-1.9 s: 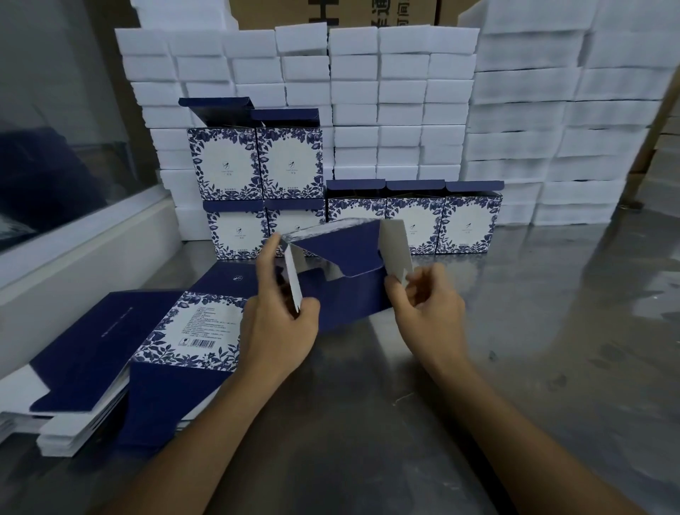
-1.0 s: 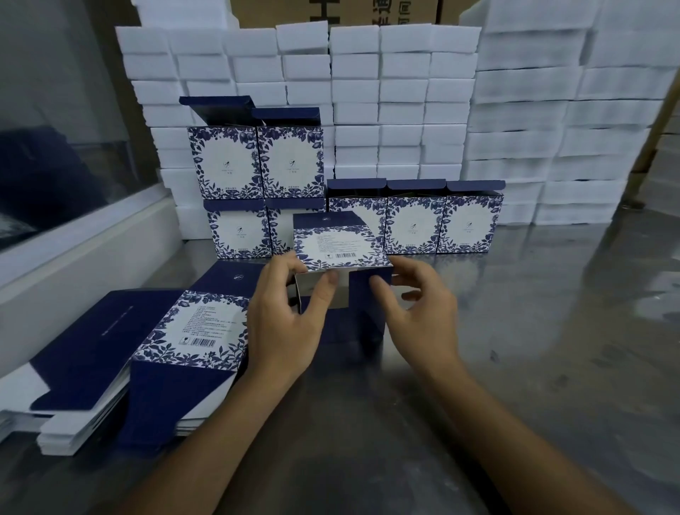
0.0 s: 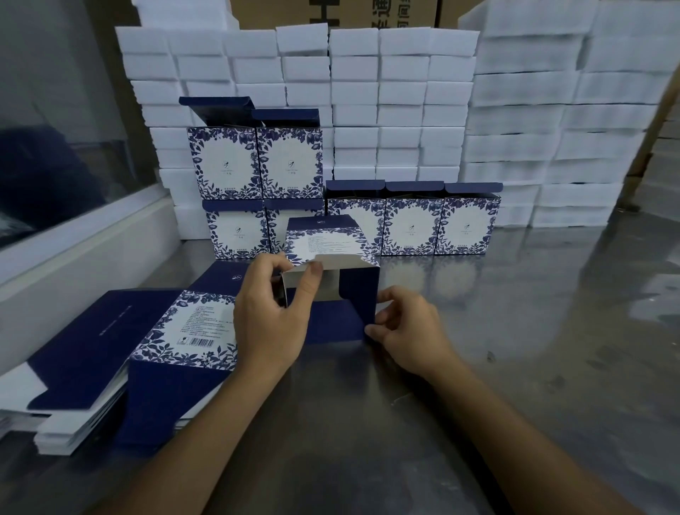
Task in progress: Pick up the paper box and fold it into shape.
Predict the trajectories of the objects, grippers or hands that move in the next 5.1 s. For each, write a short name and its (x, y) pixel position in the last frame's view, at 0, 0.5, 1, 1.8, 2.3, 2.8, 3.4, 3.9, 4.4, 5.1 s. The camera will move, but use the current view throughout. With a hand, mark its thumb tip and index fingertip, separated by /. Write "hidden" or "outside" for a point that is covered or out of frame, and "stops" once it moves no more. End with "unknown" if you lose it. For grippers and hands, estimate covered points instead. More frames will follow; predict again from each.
navy and white floral paper box: (331, 278) (354, 279) (354, 284) (356, 283) (350, 280) (351, 282) (350, 284) (348, 282) (347, 282) (349, 245)
left hand: (313, 263)/(293, 272) (316, 276)/(322, 257) (307, 277)/(298, 299) (328, 316)/(306, 331) (313, 272)/(314, 254) (325, 280)/(324, 274) (322, 278)/(321, 271) (316, 276)/(314, 268) (338, 318)/(306, 251) (313, 279)/(304, 262)
right hand: (366, 327)/(371, 304) (399, 259)/(393, 265) (389, 261)/(399, 280) (398, 258)/(401, 277) (396, 268)/(393, 270) (346, 284)/(347, 273) (372, 278)/(375, 277) (386, 272)/(384, 267) (350, 317)/(373, 252) (374, 275)/(388, 268)

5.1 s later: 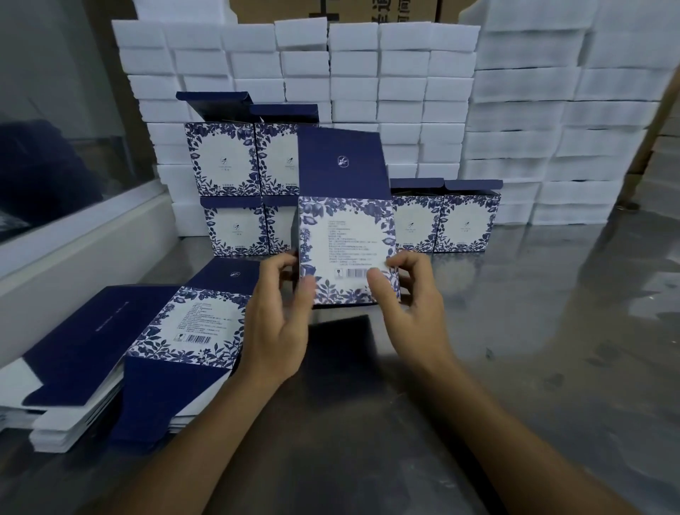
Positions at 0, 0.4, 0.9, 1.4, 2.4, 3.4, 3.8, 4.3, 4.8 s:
navy and white floral paper box: (347, 242) (345, 258) (354, 277) (356, 266) (347, 267) (358, 265) (365, 274) (351, 286) (348, 283)
left hand: (312, 276)/(302, 259) (317, 276)/(287, 252) (340, 293)/(317, 290) (360, 332)/(315, 293) (354, 324)/(305, 285) (342, 289)/(347, 273) (329, 276)/(348, 278) (292, 279)/(291, 312) (317, 286)/(312, 327)
right hand: (373, 272)/(387, 265) (381, 281)/(391, 280) (387, 263)/(370, 265) (418, 254)/(415, 297) (367, 274)/(379, 321) (404, 239)/(403, 240) (399, 247)/(416, 255) (394, 254)/(409, 254) (385, 251)/(408, 250)

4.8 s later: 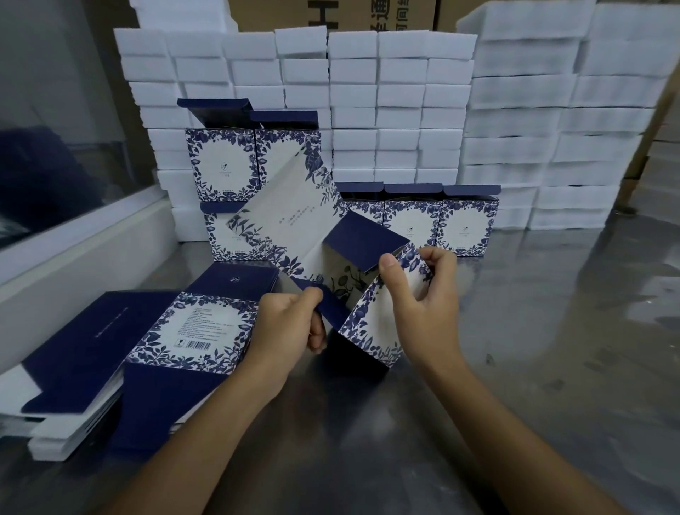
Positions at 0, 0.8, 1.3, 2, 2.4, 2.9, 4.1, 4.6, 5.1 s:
navy and white floral paper box: (348, 289) (359, 284) (353, 296) (353, 295) (360, 300) (353, 299) (347, 298) (340, 289) (344, 298)
left hand: (317, 292)/(312, 333) (292, 260)/(306, 266) (297, 283)/(294, 272) (343, 295)/(308, 233) (313, 277)/(317, 256) (325, 280)/(328, 264) (291, 276)/(303, 260) (314, 283)/(301, 245) (309, 275)/(294, 239)
right hand: (385, 257)/(408, 255) (408, 253)/(414, 261) (414, 249)/(382, 267) (423, 253)/(402, 262) (414, 249)/(409, 245) (343, 279)/(338, 270) (400, 273)/(401, 251) (415, 265)/(382, 281) (354, 296)/(395, 236)

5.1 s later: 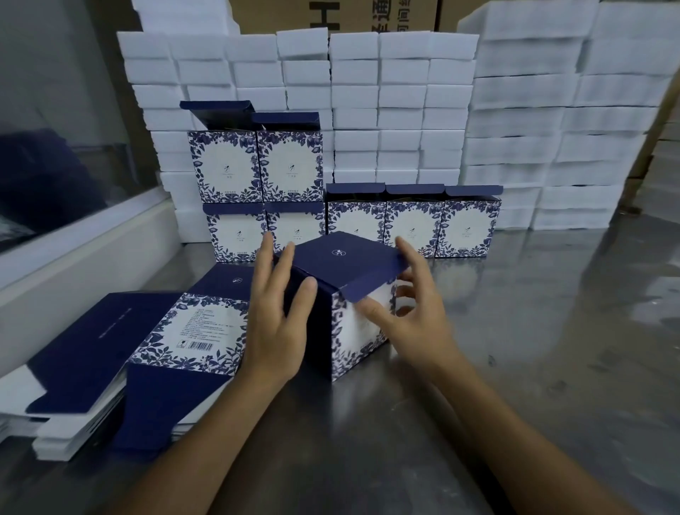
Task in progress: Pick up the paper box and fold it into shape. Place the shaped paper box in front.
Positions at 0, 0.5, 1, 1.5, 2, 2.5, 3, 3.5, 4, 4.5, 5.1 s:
navy and white floral paper box: (345, 299) (352, 302) (354, 302) (352, 298) (349, 293) (368, 276) (383, 147) (355, 162) stops
navy and white floral paper box: (156, 342) (156, 342) (156, 342) (156, 342) (156, 342) (156, 342) (156, 342) (156, 342) (154, 343) (156, 343) (162, 327)
left hand: (311, 277)/(295, 240) (327, 286)/(315, 244) (325, 285)/(330, 266) (316, 280)/(322, 263) (316, 282)/(317, 256) (313, 282)/(312, 263) (265, 308)/(237, 293) (263, 306)/(237, 291) (258, 309)/(232, 302) (252, 307)/(232, 307) (258, 313)/(268, 291)
right hand: (355, 297)/(396, 237) (358, 285)/(363, 266) (343, 280)/(350, 272) (368, 278)/(368, 268) (377, 280)/(382, 257) (329, 309)/(412, 230) (343, 167)/(423, 107) (341, 203)/(361, 187) (363, 280)/(365, 284) (391, 306)/(386, 313) (351, 298)/(345, 302)

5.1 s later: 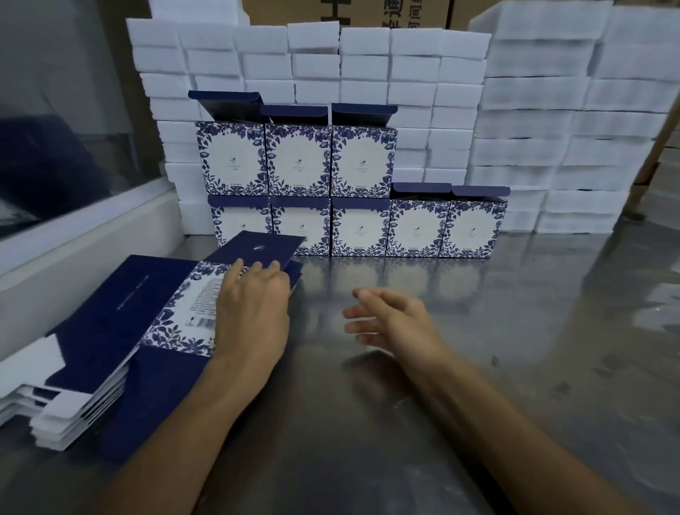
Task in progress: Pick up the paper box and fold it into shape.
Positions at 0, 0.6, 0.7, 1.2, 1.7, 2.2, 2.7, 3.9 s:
navy and white floral paper box: (168, 316) (307, 264) (342, 263) (385, 294) (393, 282) (415, 253) (402, 262) (395, 258)
left hand: (262, 306)/(273, 285) (368, 322)/(366, 324) (363, 334)/(357, 328) (305, 320)/(287, 316) (306, 298)/(312, 256) (323, 281)/(344, 275) (321, 292)/(332, 271) (326, 300)/(332, 266)
right hand: (357, 294)/(350, 298) (393, 275)/(361, 283) (424, 273)/(409, 279) (467, 278)/(459, 292) (496, 254)/(460, 260) (484, 230)/(477, 216) (428, 286)/(458, 227) (460, 248)/(433, 244)

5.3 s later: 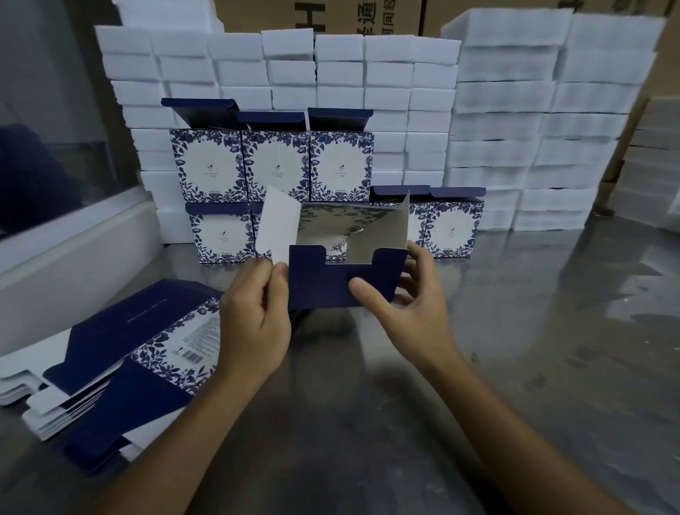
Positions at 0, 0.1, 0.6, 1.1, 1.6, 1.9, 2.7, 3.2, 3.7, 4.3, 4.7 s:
navy and white floral paper box: (342, 253) (343, 254) (337, 261) (342, 267) (338, 260) (340, 262) (345, 255) (341, 263) (342, 267) (340, 284) (340, 291)
left hand: (278, 262)/(279, 293) (276, 264)/(279, 296) (270, 269)/(273, 300) (270, 270)/(275, 299) (289, 277)/(284, 302) (293, 275)/(292, 311) (330, 295)/(325, 322) (321, 299)/(318, 328) (314, 306)/(302, 323) (334, 286)/(301, 248) (319, 262)/(303, 275)
right hand: (355, 285)/(389, 240) (354, 285)/(396, 232) (364, 283)/(394, 235) (380, 267)/(405, 266) (381, 273)/(430, 247) (375, 267)/(396, 304) (335, 301)/(339, 339) (360, 289)/(358, 326) (376, 279)/(385, 309) (413, 260)/(381, 250) (370, 278)/(382, 252)

